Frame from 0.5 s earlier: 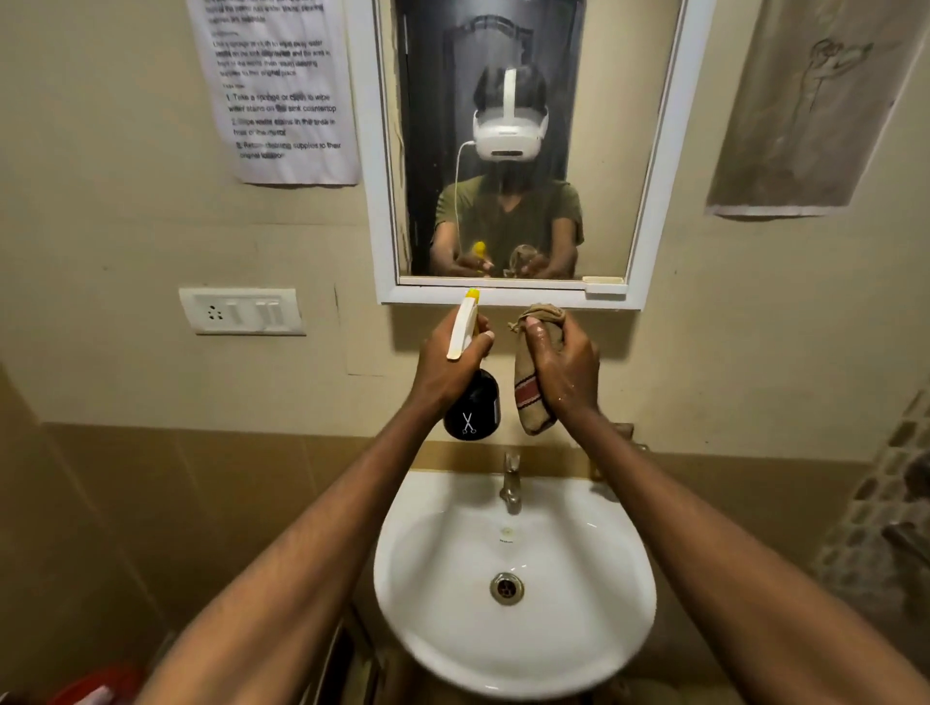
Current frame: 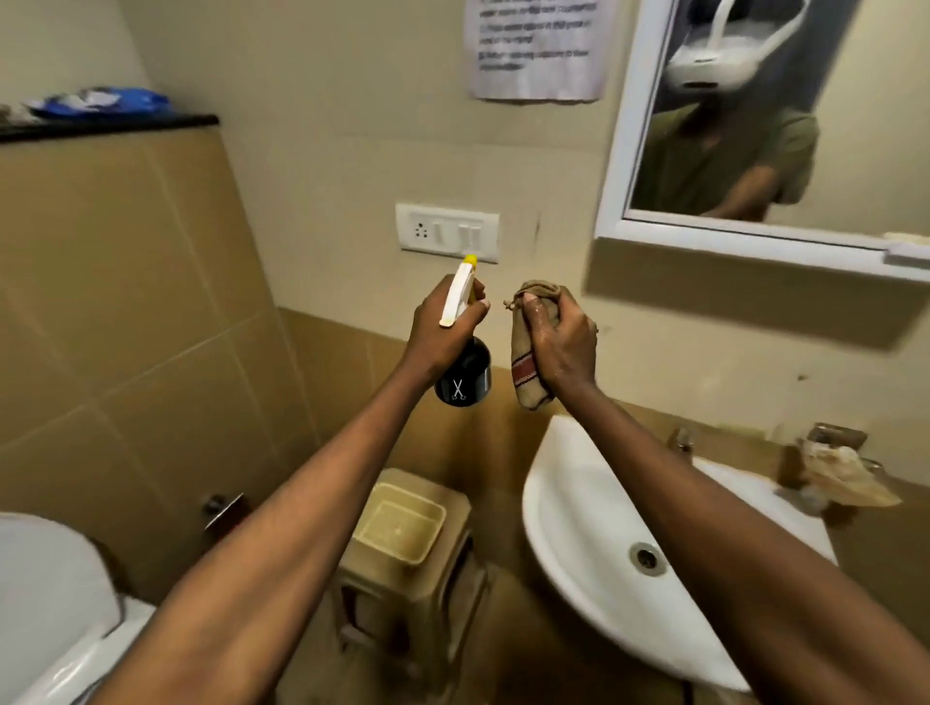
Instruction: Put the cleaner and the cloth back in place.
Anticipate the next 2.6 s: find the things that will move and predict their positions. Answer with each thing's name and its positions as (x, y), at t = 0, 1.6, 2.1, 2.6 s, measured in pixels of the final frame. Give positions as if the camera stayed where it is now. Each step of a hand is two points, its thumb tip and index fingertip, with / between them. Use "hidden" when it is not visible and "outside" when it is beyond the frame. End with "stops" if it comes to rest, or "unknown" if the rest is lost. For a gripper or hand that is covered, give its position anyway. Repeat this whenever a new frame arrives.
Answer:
black spray bottle with white and yellow nozzle: (462, 343) hidden (377, 501) (379, 504)
beige cloth with red stripe: (530, 346) (405, 526) stops
right hand: (531, 294)/(533, 296) (399, 496)/(401, 509) (419, 511)/(424, 513) (426, 512)/(426, 511)

